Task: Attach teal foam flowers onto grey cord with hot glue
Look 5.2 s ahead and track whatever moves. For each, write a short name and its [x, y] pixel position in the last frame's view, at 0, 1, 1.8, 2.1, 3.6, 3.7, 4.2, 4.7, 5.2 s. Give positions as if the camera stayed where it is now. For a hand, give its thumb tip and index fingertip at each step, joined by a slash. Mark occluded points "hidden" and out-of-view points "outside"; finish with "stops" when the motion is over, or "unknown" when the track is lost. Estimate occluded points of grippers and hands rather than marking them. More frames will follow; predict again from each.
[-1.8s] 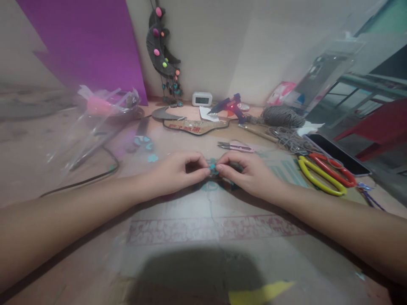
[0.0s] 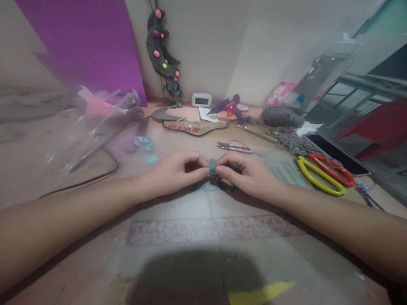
short grey cord: [237, 141] [237, 142] [236, 142] [236, 141] [236, 142] [236, 142] [237, 141] [221, 146] [235, 141]
left hand: [211, 172]/[206, 176] [212, 169]/[205, 175] [211, 168]/[206, 175] [211, 168]/[205, 175] [211, 171]/[205, 177] [211, 170]/[205, 176] [210, 169]/[205, 176] [206, 161]/[203, 168] [206, 158]/[203, 166]
right hand: [215, 169]/[216, 174] [214, 171]/[216, 176] [216, 168]/[218, 176] [216, 166]/[218, 176] [214, 171]/[216, 176] [214, 170]/[216, 176] [214, 169]/[217, 174] [218, 150]/[218, 156] [211, 162]/[207, 161]

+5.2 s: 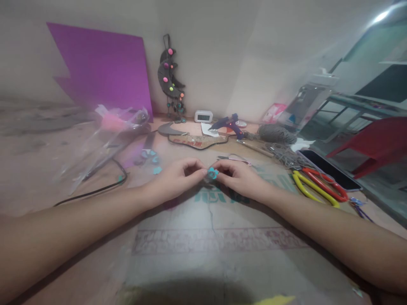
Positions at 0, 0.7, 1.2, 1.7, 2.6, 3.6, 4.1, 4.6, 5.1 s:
teal foam flower: [212, 174] [212, 173] [212, 174] [214, 173] [206, 160] [209, 166] stops
blue hot glue gun: [228, 124] [228, 124] [228, 124] [228, 124] [228, 124] [228, 124] [228, 124] [229, 124] [241, 99]
short grey cord: [234, 156] [232, 155] [234, 154] [231, 152] [231, 159] [226, 194] stops
left hand: [208, 171]/[205, 178] [207, 172]/[205, 179] [207, 173]/[203, 180] [209, 173]/[204, 183] [203, 159]/[200, 168] [204, 165]/[200, 172] [205, 167]/[202, 173] stops
right hand: [212, 175]/[209, 174] [215, 166]/[211, 169] [215, 166]/[211, 169] [217, 166]/[212, 167] [209, 177]/[207, 181] [246, 146]/[240, 142] [240, 132]/[240, 125] [228, 132]/[230, 128] [230, 106]/[231, 108]

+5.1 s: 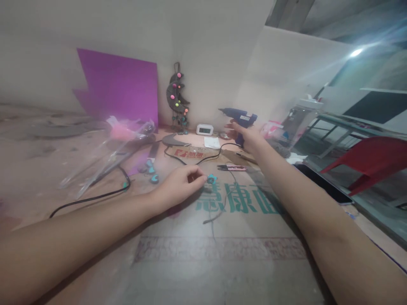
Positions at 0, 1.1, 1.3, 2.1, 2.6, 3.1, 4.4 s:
blue hot glue gun: [240, 118] [239, 175] [237, 178] stops
left hand: [207, 178]/[204, 184] [198, 176]/[198, 181] stops
right hand: [229, 123]/[230, 124] [233, 179]/[233, 178] [230, 182]/[231, 181] [227, 183]/[231, 183] unknown

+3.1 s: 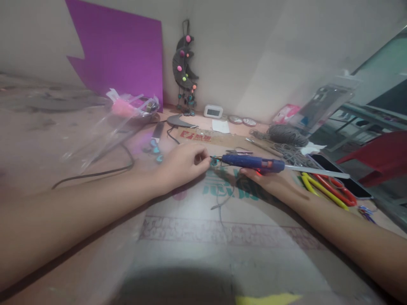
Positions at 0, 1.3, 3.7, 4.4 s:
blue hot glue gun: [252, 163] [253, 161] [255, 151] [243, 115]
right hand: [238, 167]/[239, 165] [240, 165]/[239, 166] [247, 156]/[249, 162] [238, 122]/[239, 121]

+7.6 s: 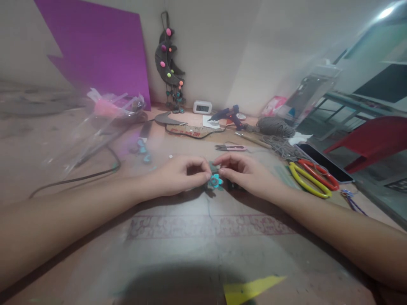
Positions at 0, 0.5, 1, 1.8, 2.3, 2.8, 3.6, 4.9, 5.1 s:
teal foam flower: [215, 181] [212, 180] [213, 181] [212, 182] [212, 183] [211, 174] [210, 162] [216, 172] [215, 172]
short grey cord: [221, 169] [223, 167] [219, 174] [217, 177] [217, 179] [219, 172] [220, 171] [218, 168] [218, 168]
left hand: [210, 177]/[207, 182] [205, 176]/[204, 180] [205, 178]/[204, 182] [205, 179]/[204, 183] [204, 180]/[203, 183] [203, 172]/[202, 174] [210, 165]/[203, 168] [215, 174]/[211, 176] [217, 175]/[212, 173]
right hand: [218, 172]/[213, 167] [226, 163]/[223, 167] [221, 170]/[218, 174] [223, 173]/[215, 178] [218, 180]/[211, 176] [222, 170]/[224, 176] [222, 175]/[220, 179] [222, 167]/[223, 170] [221, 168]/[221, 170]

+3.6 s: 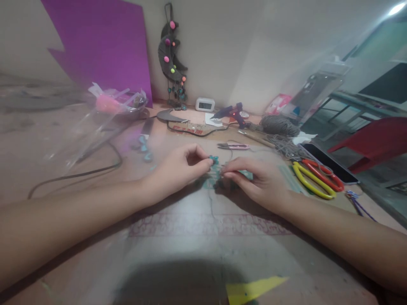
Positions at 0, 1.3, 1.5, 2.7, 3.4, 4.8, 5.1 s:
teal foam flower: [214, 160] [219, 170] [219, 171] [219, 172] [220, 172] [217, 170] [217, 170]
left hand: [213, 163]/[206, 166] [218, 173]/[213, 174] [220, 173]/[215, 171] [217, 171]/[221, 172] [222, 167]/[222, 175] [217, 166]/[214, 175] [217, 168]/[215, 175]
right hand: [226, 174]/[223, 178] [226, 166]/[227, 169] [225, 166]/[224, 169] [224, 168]/[224, 170] [224, 167]/[220, 169] [223, 168]/[219, 160] [224, 167]/[222, 171]

